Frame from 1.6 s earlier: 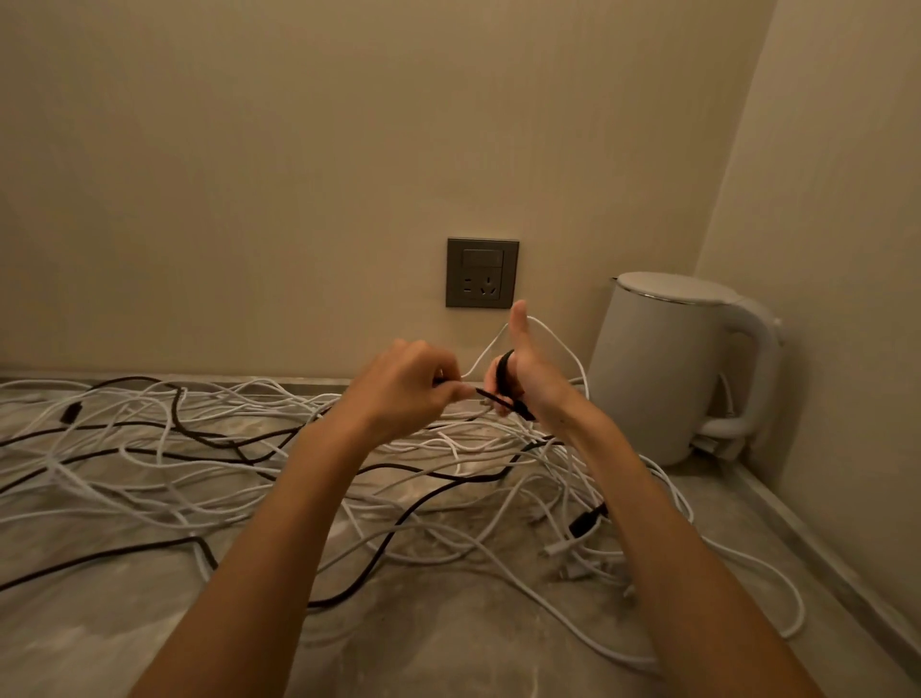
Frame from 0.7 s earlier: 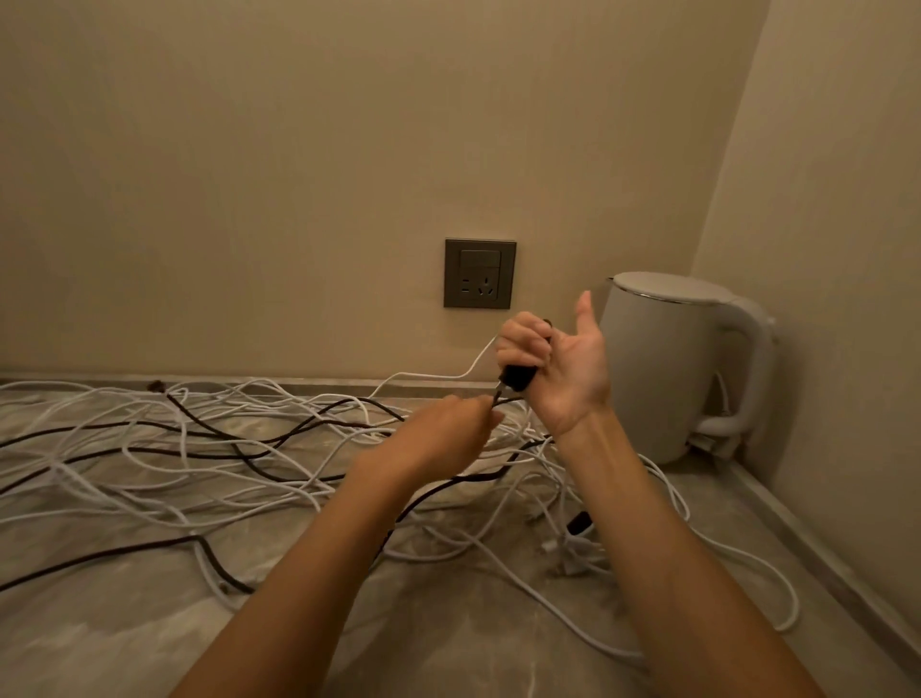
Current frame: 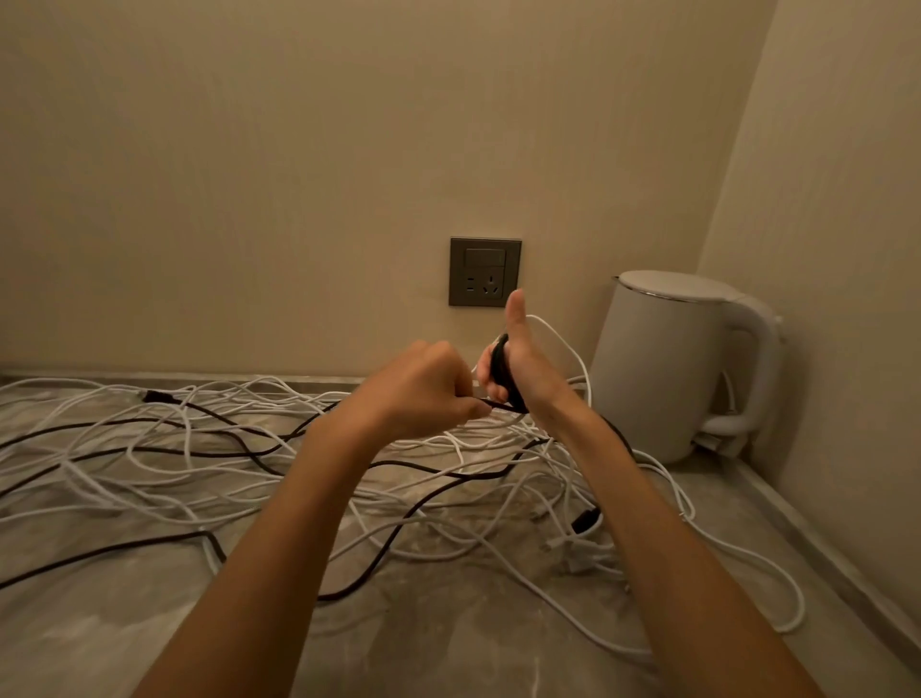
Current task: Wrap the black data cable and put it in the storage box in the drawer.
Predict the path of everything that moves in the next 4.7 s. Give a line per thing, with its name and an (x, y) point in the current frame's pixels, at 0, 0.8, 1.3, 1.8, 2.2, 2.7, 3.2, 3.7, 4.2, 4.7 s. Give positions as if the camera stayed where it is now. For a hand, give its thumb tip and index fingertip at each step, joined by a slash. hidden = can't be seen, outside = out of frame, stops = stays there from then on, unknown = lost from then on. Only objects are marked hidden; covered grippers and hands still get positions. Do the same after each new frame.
black data cable: (502, 374) (504, 360) (493, 365) (452, 382) (419, 379) (413, 382) (470, 354) (490, 324) (481, 334) (457, 423)
left hand: (491, 405)/(468, 414) (476, 341)/(477, 382) (465, 340)/(487, 384) (404, 335)/(421, 385) (408, 305)/(396, 358) (412, 307)/(395, 358) (460, 319)/(452, 351) (462, 340)/(472, 302) (470, 380)/(481, 412) (445, 380)/(437, 398)
right hand: (514, 292)/(477, 385) (533, 296)/(520, 377) (543, 305)/(517, 388) (521, 329)/(472, 409) (463, 331)/(435, 371) (434, 344)/(433, 373) (495, 317)/(488, 347) (530, 304)/(525, 324) (511, 306)/(531, 334) (454, 386)/(453, 400)

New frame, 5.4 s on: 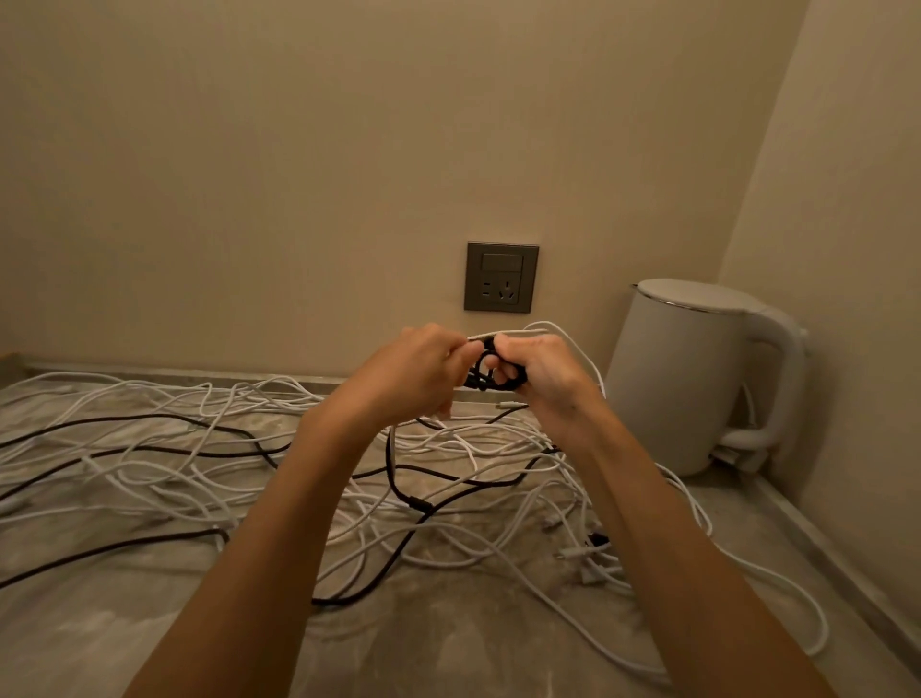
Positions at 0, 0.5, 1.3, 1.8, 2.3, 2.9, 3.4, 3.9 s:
black data cable: (491, 366) (503, 335) (504, 439) (501, 387) (504, 350) (500, 350) (495, 346) (482, 360)
left hand: (484, 341)/(472, 381) (487, 367)/(481, 390) (469, 408)/(475, 420) (482, 343)/(488, 370) (489, 335)/(503, 296) (497, 358)/(508, 346) (476, 351)/(477, 329) (471, 323)/(464, 321)
right hand: (492, 340)/(480, 356) (528, 317)/(529, 323) (495, 403)/(520, 420) (501, 357)/(501, 385) (504, 320)/(485, 320) (509, 324)/(494, 324) (507, 318)/(498, 322) (490, 335)/(481, 338)

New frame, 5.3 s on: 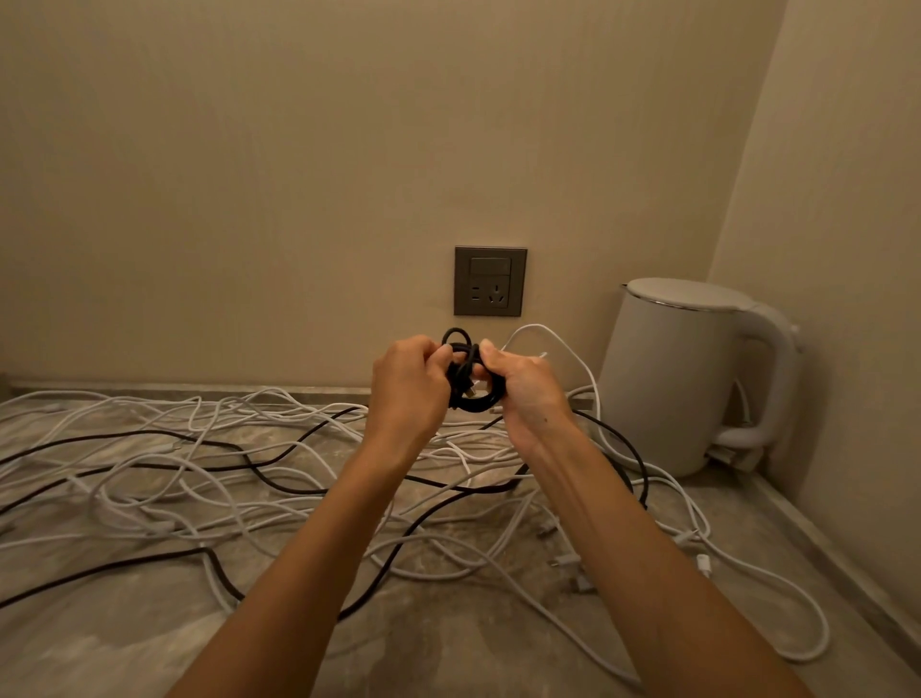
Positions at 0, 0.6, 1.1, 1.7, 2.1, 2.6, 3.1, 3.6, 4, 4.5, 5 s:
black data cable: (472, 376) (473, 376) (478, 362) (497, 362) (483, 349) (472, 367) (468, 370) (451, 358) (326, 393) hidden hidden
left hand: (443, 340)/(453, 358) (491, 386)/(478, 380) (471, 365)/(457, 349) (495, 390)/(485, 418) (473, 340)/(455, 351) (460, 348)/(461, 341) (438, 331)/(434, 312) (427, 336)/(429, 335) (292, 377)/(303, 376) unknown
right hand: (474, 345)/(460, 353) (478, 350)/(460, 360) (494, 337)/(472, 351) (524, 338)/(518, 340) (503, 319)/(486, 323) (482, 331)/(461, 342) (485, 330)/(460, 349) (471, 342)/(453, 345) (353, 378)/(340, 376) outside unknown

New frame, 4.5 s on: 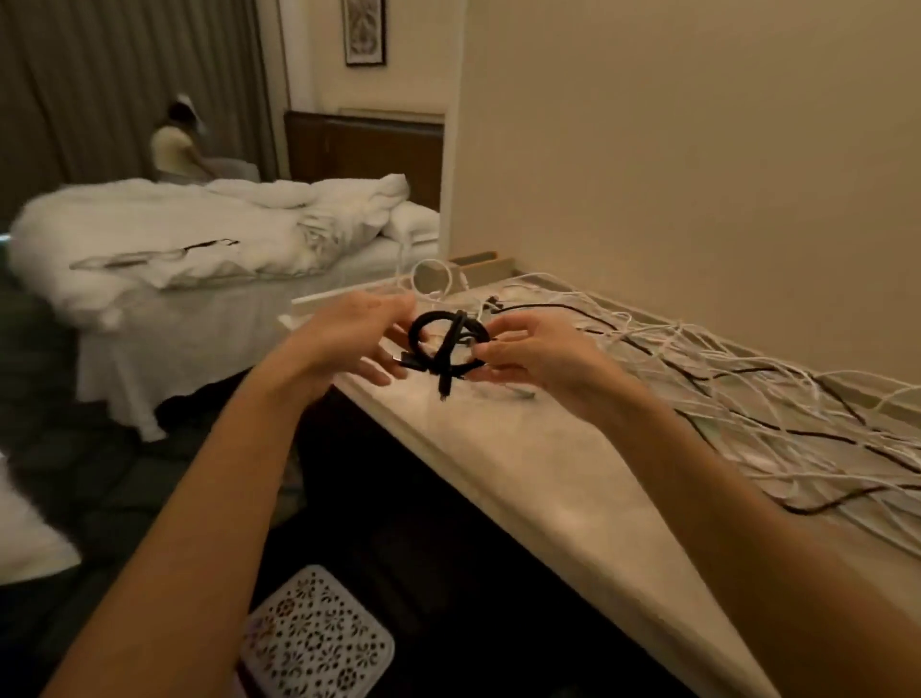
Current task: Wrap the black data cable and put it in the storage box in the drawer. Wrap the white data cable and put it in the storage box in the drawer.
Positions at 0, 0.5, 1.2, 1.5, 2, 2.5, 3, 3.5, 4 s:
black data cable: (448, 347) (100, 565) (121, 687) outside outside outside outside hidden hidden
left hand: (415, 294)/(428, 336) (124, 543)/(120, 537) (114, 685)/(133, 667) outside/(164, 692) outside outside (184, 584)/(199, 585) (366, 352)/(379, 358) (727, 366)/(730, 376)
right hand: (469, 355)/(468, 348) (209, 538)/(170, 547) (184, 645)/(171, 654) (220, 653)/(213, 663) (220, 667)/(218, 671) (218, 668)/(219, 669) (248, 562)/(236, 570) (426, 359)/(398, 353) (831, 390)/(803, 374)

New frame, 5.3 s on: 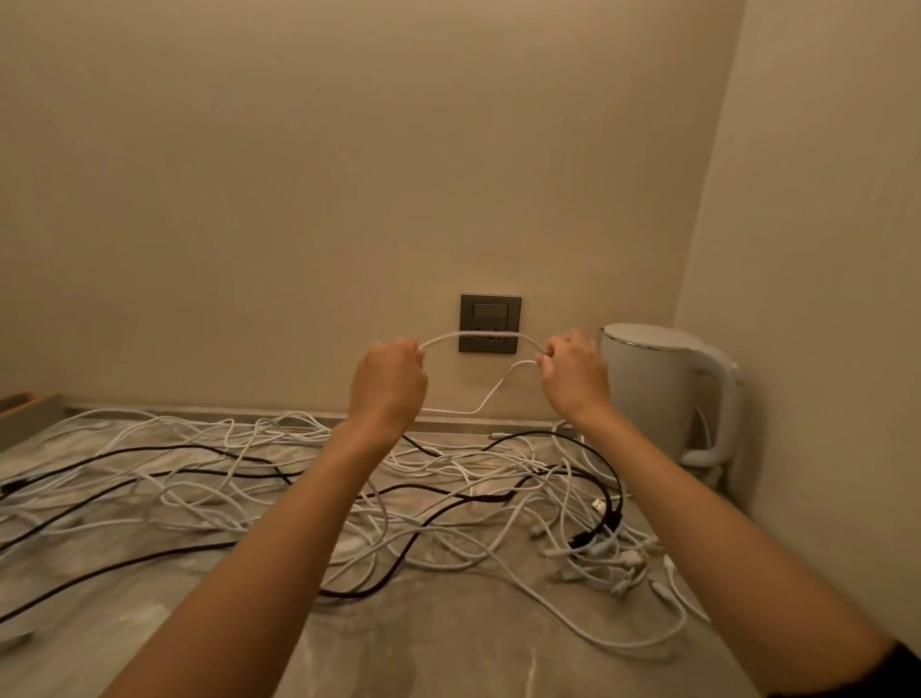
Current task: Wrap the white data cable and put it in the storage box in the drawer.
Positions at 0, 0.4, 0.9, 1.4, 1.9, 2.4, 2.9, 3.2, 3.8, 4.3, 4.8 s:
white data cable: (482, 332) (477, 345) (456, 358) (488, 396) (513, 421) (506, 404) (503, 410) (501, 387) (537, 385) (505, 411) (496, 420)
left hand: (412, 343)/(412, 358) (451, 359)/(457, 298) (426, 369)/(430, 347) (474, 391)/(470, 411) (511, 454)/(505, 481) (493, 420)/(472, 429) (484, 386)/(479, 390) (478, 413)/(478, 429) (515, 449)/(508, 463) (493, 392)/(483, 398) (491, 377)/(479, 384)
right hand: (542, 351)/(544, 358) (490, 347)/(484, 358) (492, 366)/(483, 402) (501, 366)/(506, 421) (555, 347)/(528, 382) (517, 346)/(488, 411) (510, 352)/(514, 429) (549, 339)/(531, 384) (561, 339)/(518, 379) (505, 351)/(497, 431) (499, 357)/(496, 441)

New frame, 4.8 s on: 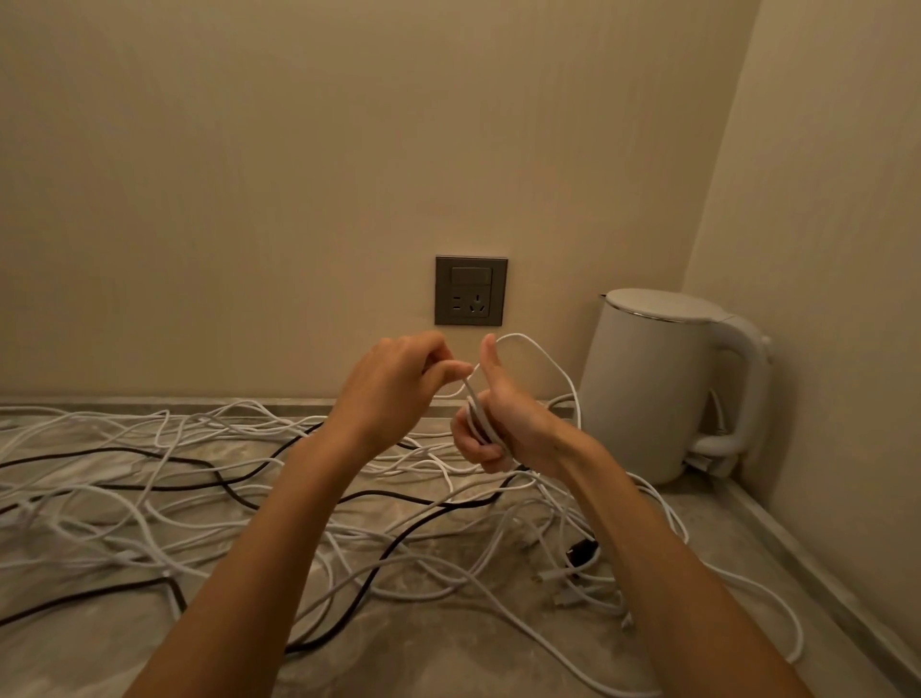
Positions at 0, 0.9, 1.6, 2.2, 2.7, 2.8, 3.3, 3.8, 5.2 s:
white data cable: (479, 416) (523, 373) (485, 413) (502, 374) (528, 371) (547, 368) (532, 393) (489, 385) (447, 374)
left hand: (472, 363)/(458, 371) (491, 448)/(494, 474) (473, 380)/(466, 393) (456, 379)/(459, 394) (473, 468)/(493, 478) (498, 447)/(507, 469) (494, 428)/(483, 455) (465, 346)/(477, 308) (424, 323)/(435, 360)
right hand: (482, 337)/(480, 443) (578, 315)/(517, 341) (489, 336)/(467, 436) (536, 317)/(507, 382) (587, 320)/(530, 337) (601, 313)/(540, 337) (560, 327)/(518, 380) (507, 326)/(500, 405) (478, 351)/(453, 364)

